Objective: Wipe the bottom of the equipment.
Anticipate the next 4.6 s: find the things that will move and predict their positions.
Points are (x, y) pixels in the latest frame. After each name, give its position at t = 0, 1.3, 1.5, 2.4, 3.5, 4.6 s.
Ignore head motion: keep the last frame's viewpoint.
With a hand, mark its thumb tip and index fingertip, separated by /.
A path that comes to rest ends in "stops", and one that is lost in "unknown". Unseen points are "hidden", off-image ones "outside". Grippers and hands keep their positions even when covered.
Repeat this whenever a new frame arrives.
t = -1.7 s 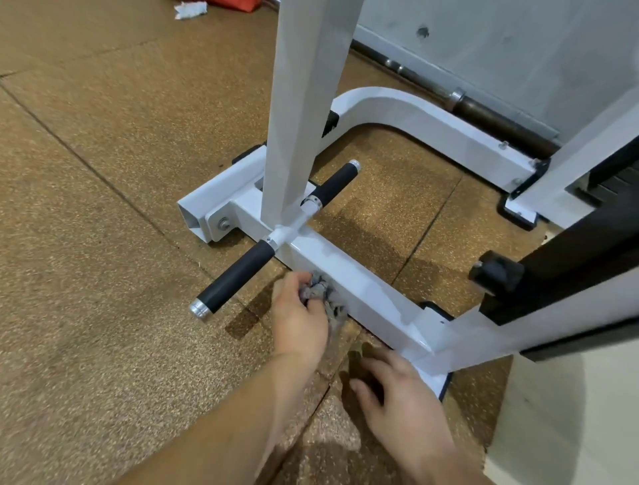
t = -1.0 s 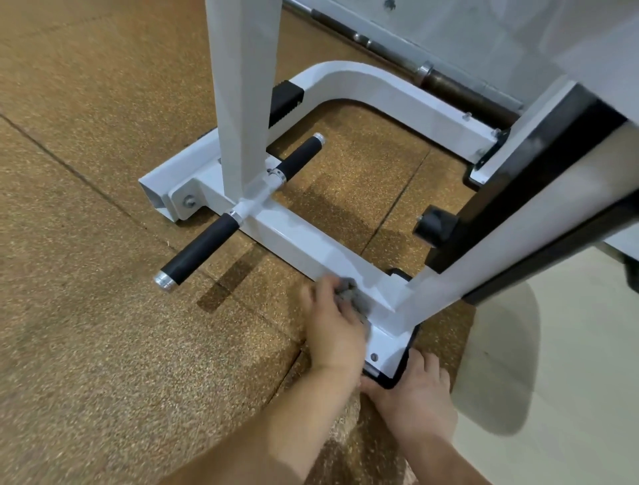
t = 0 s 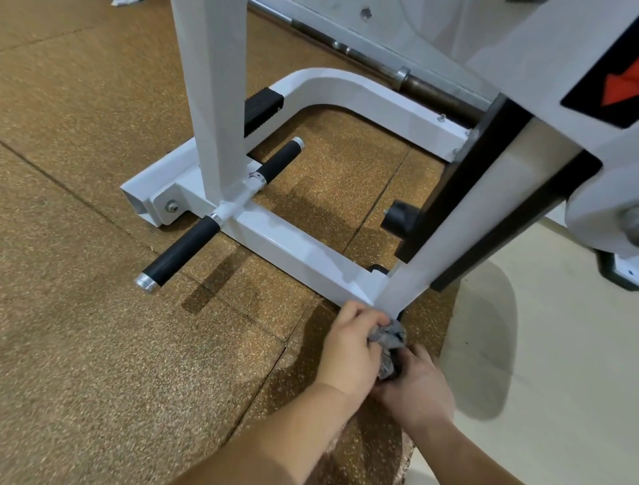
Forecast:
grey cleaning rag: (389, 343) (356, 315) (358, 319) (370, 326) (135, 262) (204, 222)
left hand: (368, 342)/(388, 324) (367, 309)/(355, 302) (357, 310)/(351, 302) (354, 330)/(367, 318) (127, 258)/(128, 245) (188, 233)/(201, 207)
right hand: (367, 377)/(382, 352) (362, 366)/(388, 344) (359, 366)/(390, 341) (366, 365)/(385, 343) (152, 243)/(168, 228) (185, 237)/(228, 208)

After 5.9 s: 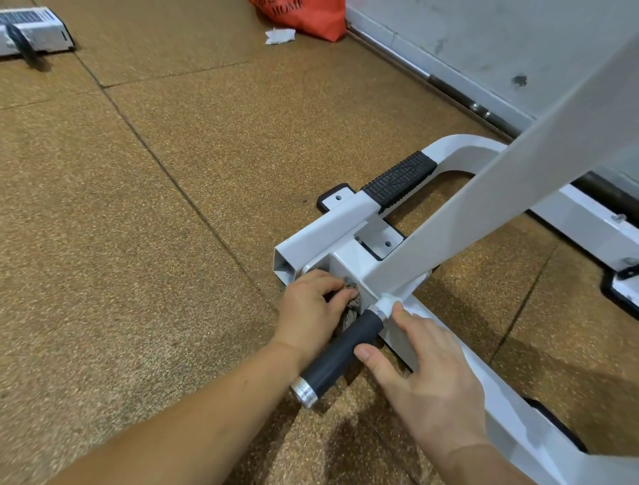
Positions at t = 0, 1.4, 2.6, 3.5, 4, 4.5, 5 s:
grey cleaning rag: (348, 303) (475, 205) outside hidden hidden hidden hidden
left hand: (353, 288)/(349, 284) (463, 227)/(458, 171) outside unknown
right hand: (360, 352)/(385, 304) (514, 224)/(487, 218) outside unknown

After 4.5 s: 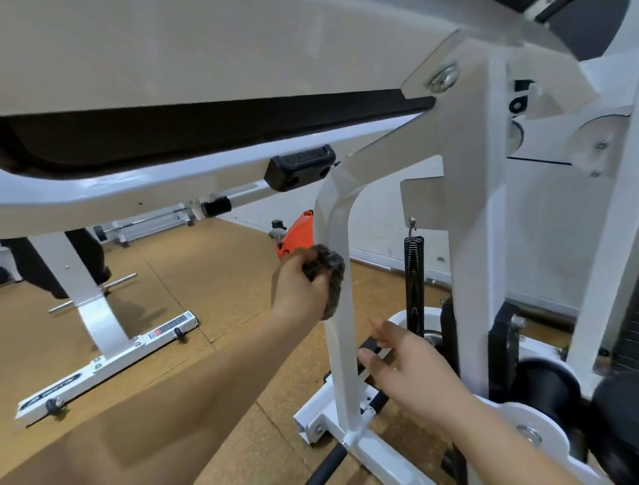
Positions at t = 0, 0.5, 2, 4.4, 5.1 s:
grey cleaning rag: (327, 275) (340, 232) (417, 231) hidden hidden
left hand: (321, 265)/(318, 248) (326, 228)/(341, 204) (412, 266)/(428, 249) unknown
right hand: (362, 347)/(366, 307) (362, 346)/(359, 326) (449, 381)/(435, 363) unknown

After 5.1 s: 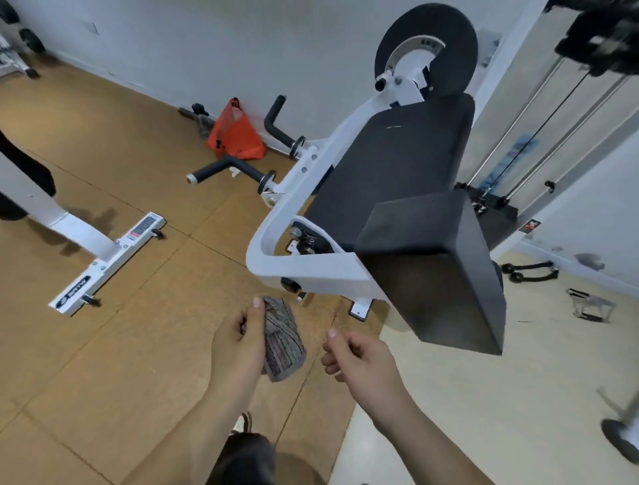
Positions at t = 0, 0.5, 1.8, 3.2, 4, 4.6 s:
grey cleaning rag: (282, 340) (340, 259) (365, 275) (312, 259) (270, 273) (277, 253)
left hand: (256, 297)/(266, 323) (330, 263)/(345, 237) (361, 282)/(388, 245) (310, 279)/(319, 246) (264, 273)/(271, 246) (273, 276)/(286, 252)
right hand: (332, 330)/(325, 353) (347, 287)/(321, 301) (381, 299)/(485, 312) (374, 290)/(483, 315) (366, 309)/(440, 319) (324, 314)/(336, 312)

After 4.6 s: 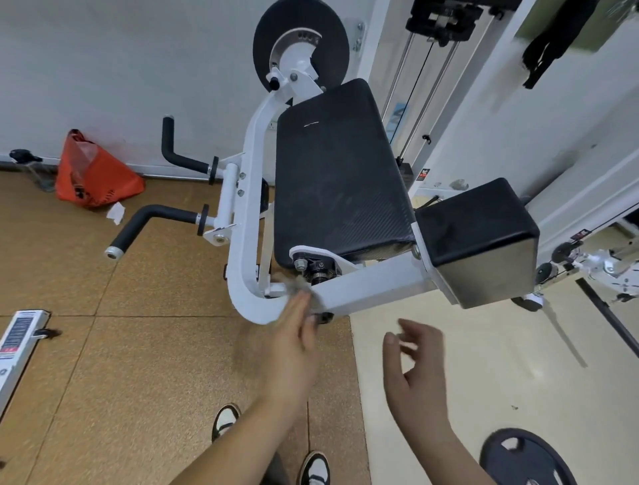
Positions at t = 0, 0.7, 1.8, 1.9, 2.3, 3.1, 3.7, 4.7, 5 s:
grey cleaning rag: (303, 295) (401, 324) (370, 303) (414, 290) (352, 306) (261, 281) (288, 265) (282, 293) (253, 289)
left hand: (311, 320)/(311, 290) (329, 277)/(339, 252) (304, 273)/(327, 244) (305, 274)/(327, 243) (302, 274)/(327, 245) (265, 308)/(277, 279) (292, 299)/(299, 277) (275, 313)/(284, 287) (248, 317)/(255, 297)
right hand: (393, 331)/(398, 323) (431, 322)/(431, 322) (386, 294)/(387, 302) (420, 280)/(424, 289) (361, 298)/(364, 301) (273, 278)/(262, 265) (293, 247)/(294, 244) (297, 248)/(301, 243) (296, 249)/(301, 244)

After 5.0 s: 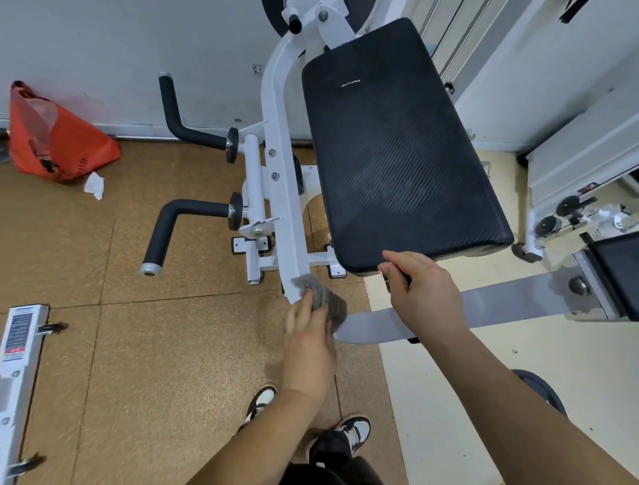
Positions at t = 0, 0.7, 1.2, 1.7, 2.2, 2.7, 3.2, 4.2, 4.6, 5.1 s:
grey cleaning rag: (323, 300) (295, 296) (350, 302) (346, 312) (331, 302) (335, 310) (428, 271) (417, 274) (506, 287) (487, 302)
left hand: (323, 333)/(327, 310) (301, 326)/(288, 283) (347, 327)/(352, 291) (326, 323)/(347, 296) (313, 311)/(339, 288) (329, 301)/(353, 295) (419, 275)/(440, 266) (390, 282)/(419, 274) (493, 288)/(526, 266) (467, 299)/(510, 275)
right hand: (388, 264)/(386, 254) (388, 263)/(387, 252) (388, 263)/(386, 253) (387, 266)/(386, 255) (388, 266)/(390, 256) (411, 280)/(418, 269) (469, 294)/(494, 287) (508, 291)/(553, 316) (499, 321)/(555, 300) (504, 327)/(557, 307)

